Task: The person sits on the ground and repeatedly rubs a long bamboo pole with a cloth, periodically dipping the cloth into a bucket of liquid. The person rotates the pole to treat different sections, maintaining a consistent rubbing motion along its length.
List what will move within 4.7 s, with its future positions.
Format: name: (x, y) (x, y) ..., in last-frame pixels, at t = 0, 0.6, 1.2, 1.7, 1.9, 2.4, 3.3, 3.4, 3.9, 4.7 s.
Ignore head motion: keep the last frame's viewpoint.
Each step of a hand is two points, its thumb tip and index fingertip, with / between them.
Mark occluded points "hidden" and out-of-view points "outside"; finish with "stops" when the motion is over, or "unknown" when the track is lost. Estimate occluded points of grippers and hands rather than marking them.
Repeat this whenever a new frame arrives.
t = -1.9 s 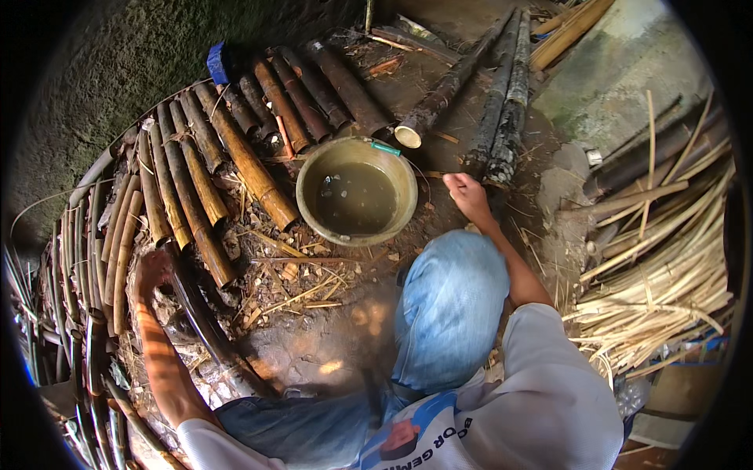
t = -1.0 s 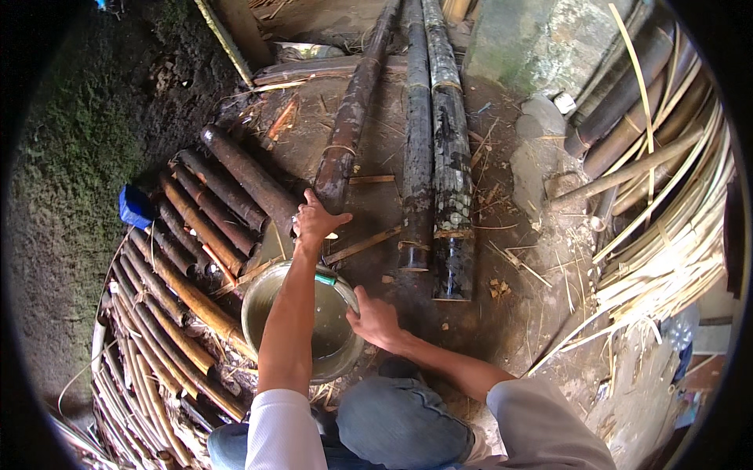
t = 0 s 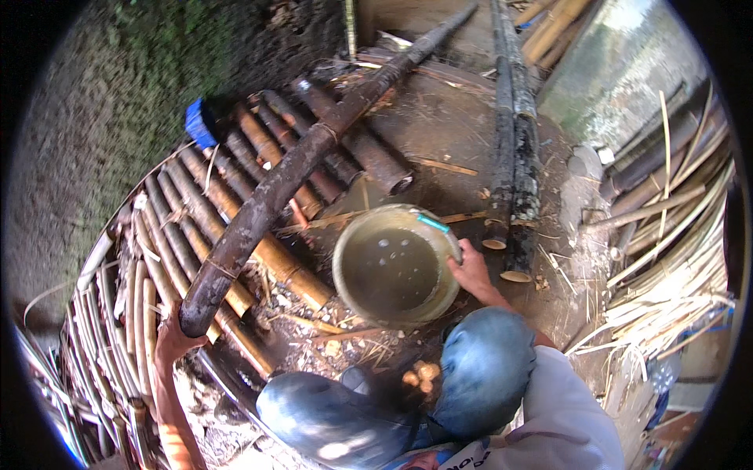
long dark bamboo pole: (300, 164) (284, 201) (278, 234) (276, 239) (280, 228) (264, 254) (233, 281) (225, 303) (218, 314) (239, 313)
round greenish bucket: (398, 266) (408, 254) (398, 252) stops
blue-grey scrubbing cloth: hidden hidden hidden (415, 250) (428, 223) (380, 186) (249, 272) (271, 212) (238, 303) (275, 232)
left hand: (205, 340)/(179, 297) (217, 374)/(191, 348) (235, 384)/(206, 364) (238, 383)/(209, 362) (237, 381)/(209, 362) (240, 379)/(210, 360) (205, 405)/(227, 376) (207, 406)/(227, 377) (216, 393)/(228, 374) (232, 381)/(248, 379)
right hand: (447, 259)/(454, 246) (454, 232)/(462, 214) (395, 292)/(387, 266) (423, 235)/(410, 232) (441, 210)/(415, 214) (375, 156)/(357, 165) (242, 287)/(239, 272) (252, 218)/(262, 205) (241, 313)/(239, 307) (265, 256)/(273, 256)

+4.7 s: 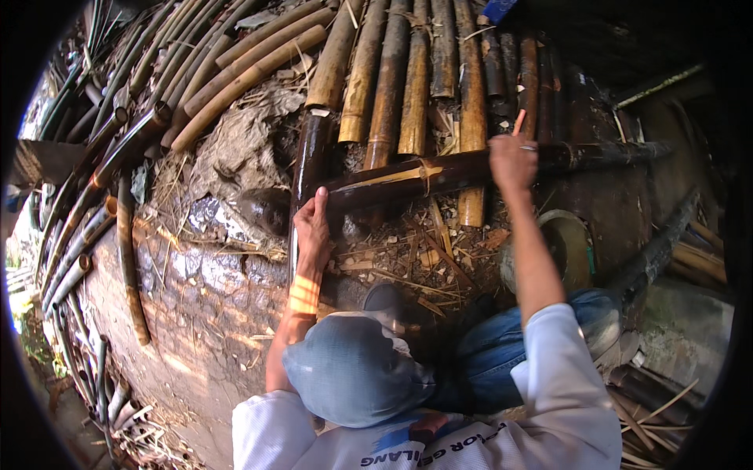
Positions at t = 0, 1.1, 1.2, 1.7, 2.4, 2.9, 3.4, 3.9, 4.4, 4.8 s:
long dark bamboo pole: (471, 168) (478, 161) (477, 160) (509, 153) (490, 150) (495, 154) (498, 172) (478, 175) (499, 168) (482, 168)
blue-grey scrubbing cloth: (515, 145) (327, 182) (363, 165) (416, 151) (544, 134) (553, 140) (530, 155) (508, 156) (463, 163) (529, 149)
left hand: (322, 191)/(336, 204) (265, 205)/(315, 204) (273, 204)/(317, 200) (356, 214)/(341, 168) (349, 196)/(346, 154) (345, 198)/(341, 157) (340, 206)/(347, 173) (345, 207)/(344, 174) (276, 193)/(288, 201) (319, 165)/(331, 169)
right hand: (488, 146)/(485, 151) (306, 197)/(305, 188) (363, 174)/(363, 163) (400, 160)/(406, 151) (534, 126)/(534, 127) (545, 133)/(544, 134) (519, 144)/(515, 143) (488, 151)/(486, 155) (436, 157)/(434, 157) (509, 134)/(511, 135)

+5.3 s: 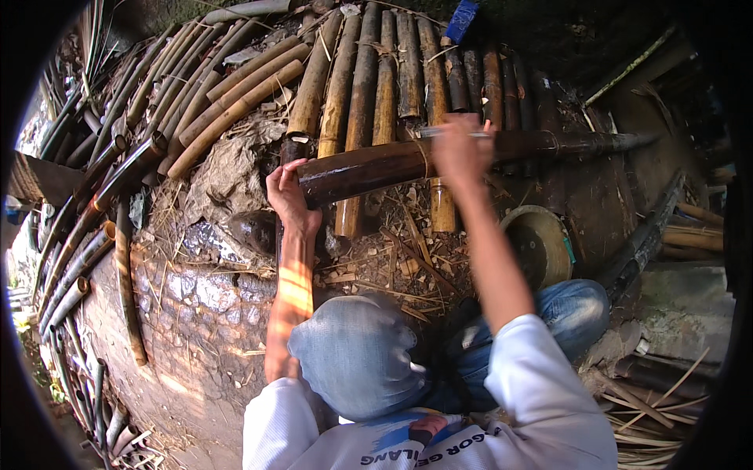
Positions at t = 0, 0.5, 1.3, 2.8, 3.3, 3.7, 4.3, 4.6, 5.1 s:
long dark bamboo pole: (441, 156) (454, 148) (478, 157) (485, 181) (479, 179) (481, 178) (470, 180) (462, 182) (469, 181)
blue-grey scrubbing cloth: (454, 133) (395, 151) (396, 170) (381, 200) (403, 194) (395, 194) (482, 172) (530, 263) (514, 201)
left hand: (277, 170)/(301, 160) (268, 160)/(302, 161) (291, 165)/(326, 163) (323, 198)/(350, 194) (326, 195)/(355, 195) (324, 196)/(356, 193) (336, 190)/(361, 188) (342, 185)/(359, 194) (334, 183)/(363, 186)
right hand: (445, 131)/(447, 128) (368, 144)/(366, 138) (362, 165)/(363, 164) (372, 195)/(373, 185) (381, 192)/(382, 189) (360, 197)/(361, 199) (491, 168)/(485, 164) (532, 236)/(522, 249) (536, 185)/(522, 180)

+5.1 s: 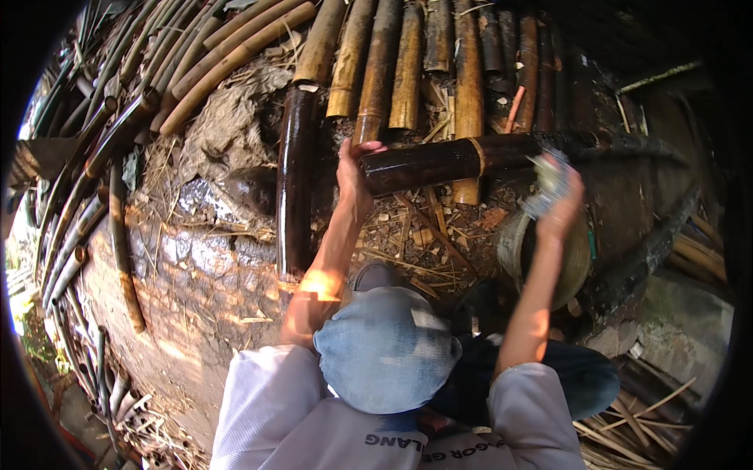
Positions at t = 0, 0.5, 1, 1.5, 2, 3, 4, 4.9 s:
long dark bamboo pole: (500, 153) (517, 150) (530, 156) (452, 155) (434, 162) (446, 160) (420, 146) (380, 157)
blue-grey scrubbing cloth: (547, 184) (553, 137) (536, 146) (516, 134) (432, 159) (366, 164) (406, 142) (377, 139)
left hand: (346, 139)/(378, 144) (396, 155)/(383, 153) (408, 197)/(405, 146) (226, 229)/(220, 188) (225, 232)/(215, 190) (217, 208)/(212, 190) (229, 200)/(214, 172) (232, 202)/(218, 175)
right hand: (574, 172)/(558, 163) (541, 129)/(541, 126) (519, 131)/(520, 127) (505, 122)/(509, 123) (394, 156)/(397, 144) (323, 166)/(331, 151) (359, 139)/(364, 145) (341, 140)/(340, 133)

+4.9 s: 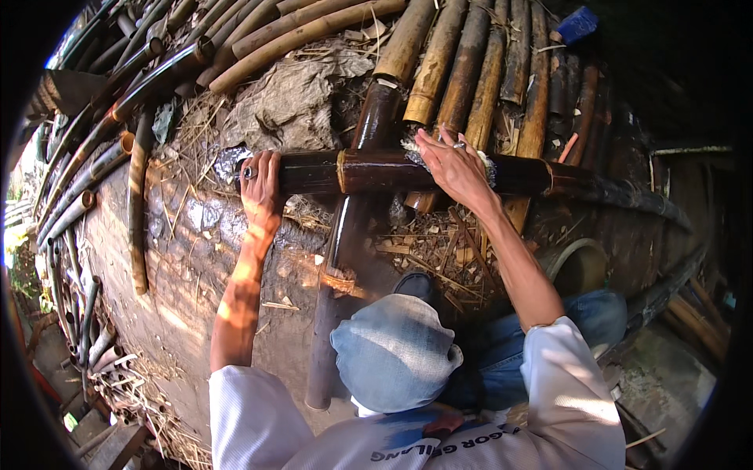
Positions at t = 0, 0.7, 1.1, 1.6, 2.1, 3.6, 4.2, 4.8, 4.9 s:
long dark bamboo pole: (447, 173) (461, 169) (475, 168) (488, 147) (490, 166) (492, 145) (493, 139) (514, 140) (512, 140)
blue-grey scrubbing cloth: (453, 156) (371, 159) (544, 161) (546, 141) (574, 157) (560, 150) (515, 143) (604, 278) (589, 295)
left hand: (283, 181)/(276, 150) (288, 181)/(279, 148) (278, 202)/(287, 159) (273, 180)/(269, 137) (276, 191)/(267, 165) (265, 186)/(279, 148) (282, 171)/(284, 125) (286, 172)/(285, 129) (286, 175)/(283, 134)
right hand: (421, 148)/(415, 140) (320, 161)/(322, 147) (535, 146)/(533, 144) (537, 127)/(537, 115) (566, 145)/(568, 140) (550, 132)/(566, 125) (505, 128)/(526, 113) (619, 254)/(607, 255) (598, 266)/(588, 270)

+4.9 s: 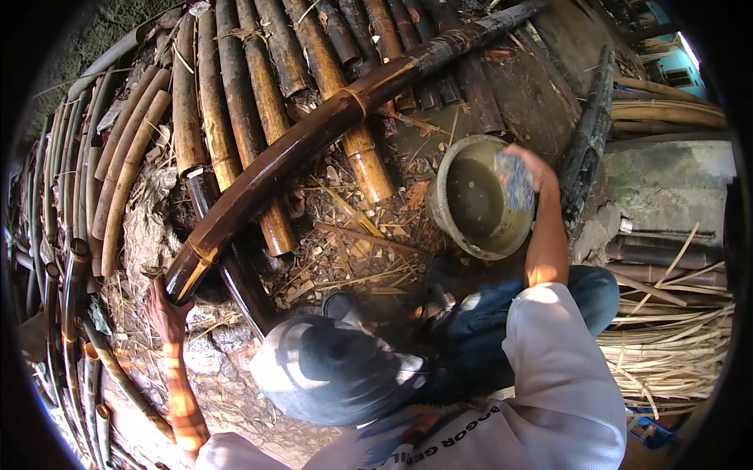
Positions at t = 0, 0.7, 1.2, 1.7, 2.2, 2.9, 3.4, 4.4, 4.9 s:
long dark bamboo pole: (329, 117) (287, 163) (257, 173) (253, 180) (275, 161) (314, 117) (306, 122) (356, 97) (325, 163)
blue-grey scrubbing cloth: (514, 181) (351, 97) (277, 150) (217, 215) (245, 191) (287, 135) (398, 56) (344, 113) (373, 113)
left hand: (188, 300)/(162, 275) (195, 296)/(162, 278) (185, 285)/(159, 267) (176, 287)/(158, 266) (190, 287)/(157, 266) (172, 271)/(156, 243) (215, 234)/(218, 209) (292, 185)/(266, 150) (200, 330)/(175, 300)
right hand: (502, 150)/(496, 161) (331, 97)/(333, 92) (253, 171)/(259, 160) (192, 246)/(181, 236) (208, 219)/(211, 211) (234, 166)/(240, 160) (369, 53)/(374, 46) (294, 128)/(296, 122) (353, 118)/(348, 116)

